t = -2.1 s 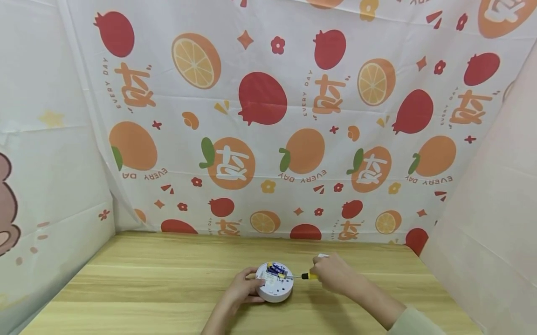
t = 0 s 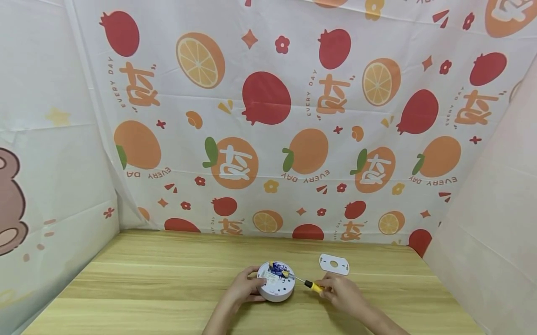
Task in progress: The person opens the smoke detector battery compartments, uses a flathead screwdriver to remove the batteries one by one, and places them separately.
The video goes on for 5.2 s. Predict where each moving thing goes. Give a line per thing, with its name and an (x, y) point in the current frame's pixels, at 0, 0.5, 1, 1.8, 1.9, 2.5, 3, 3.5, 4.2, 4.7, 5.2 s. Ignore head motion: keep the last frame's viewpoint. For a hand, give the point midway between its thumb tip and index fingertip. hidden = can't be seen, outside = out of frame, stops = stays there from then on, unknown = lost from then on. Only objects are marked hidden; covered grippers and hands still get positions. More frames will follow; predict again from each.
yellow-handled screwdriver: (311, 286) (319, 283) (348, 269) (366, 268) (366, 268) (365, 269) (363, 268) (365, 271) (368, 276) stops
blue and yellow battery: (279, 267) (279, 267) (279, 267) (279, 267) (279, 267) (279, 267) (279, 267) (279, 267) (279, 267) (277, 287) (277, 286)
right hand: (303, 291) (311, 289) (340, 276) (357, 275) (358, 276) (356, 276) (352, 270) (324, 261) (281, 274) (269, 284) (268, 287)

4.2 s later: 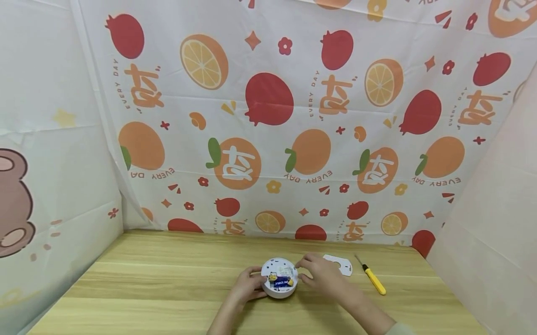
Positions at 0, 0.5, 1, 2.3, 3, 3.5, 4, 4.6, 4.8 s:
blue and yellow battery: (284, 284) (283, 284) (283, 283) (285, 282) (292, 277) (302, 275) (312, 273) (321, 269) (327, 270)
right hand: (284, 274) (272, 284) (271, 287) (275, 285) (280, 282) (289, 279) (297, 277) (309, 276) (314, 277)

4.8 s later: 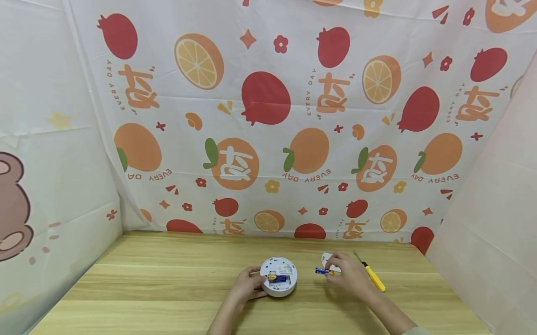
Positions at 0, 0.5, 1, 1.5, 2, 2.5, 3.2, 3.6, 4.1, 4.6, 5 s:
blue and yellow battery: (325, 272) (337, 272) (351, 275) (356, 279) (356, 279) (356, 281) hidden hidden hidden (358, 283) (358, 283)
right hand: (313, 276) (325, 276) (339, 279) (346, 281) (347, 284) (345, 283) (334, 277) (320, 274) (303, 274) (288, 275) (278, 278)

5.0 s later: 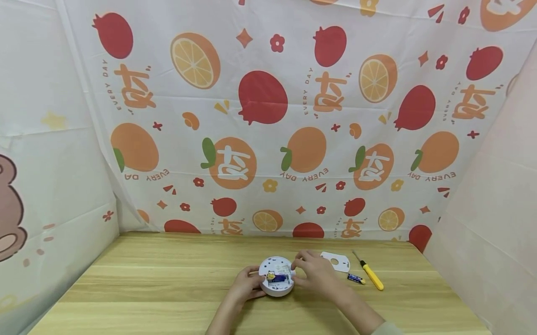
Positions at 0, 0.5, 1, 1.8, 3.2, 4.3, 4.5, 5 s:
blue and yellow battery: (277, 277) (277, 276) (277, 277) (277, 276) (310, 271) (329, 276) (333, 278) (342, 281)
right hand: (278, 277) (270, 280) (265, 280) (264, 280) (297, 274) (318, 280) (321, 282) (331, 285)

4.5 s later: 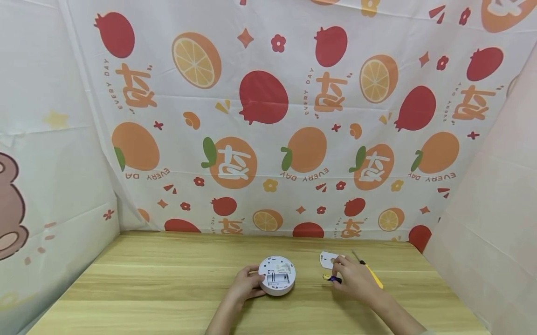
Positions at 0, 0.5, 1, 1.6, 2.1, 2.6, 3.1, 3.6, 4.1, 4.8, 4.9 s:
blue and yellow battery: (332, 278) (342, 281) (348, 282) (353, 283) stops
right hand: (321, 282) (330, 285) (337, 286) (343, 287) (345, 288) (345, 289) (344, 288) (339, 279) (327, 267) stops

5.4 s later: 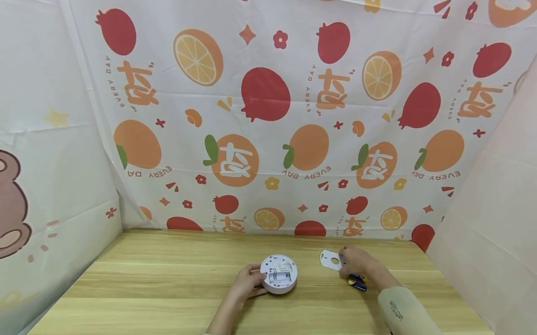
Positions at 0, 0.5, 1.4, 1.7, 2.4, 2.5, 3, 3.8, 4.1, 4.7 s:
white plastic cover plate: (334, 261) (334, 260) (330, 260) (327, 261) (317, 260) (313, 260) (301, 261) (285, 264) stops
right hand: (328, 267) (325, 266) (322, 265) (319, 265) (309, 263) (306, 263) (293, 264) (276, 267) stops

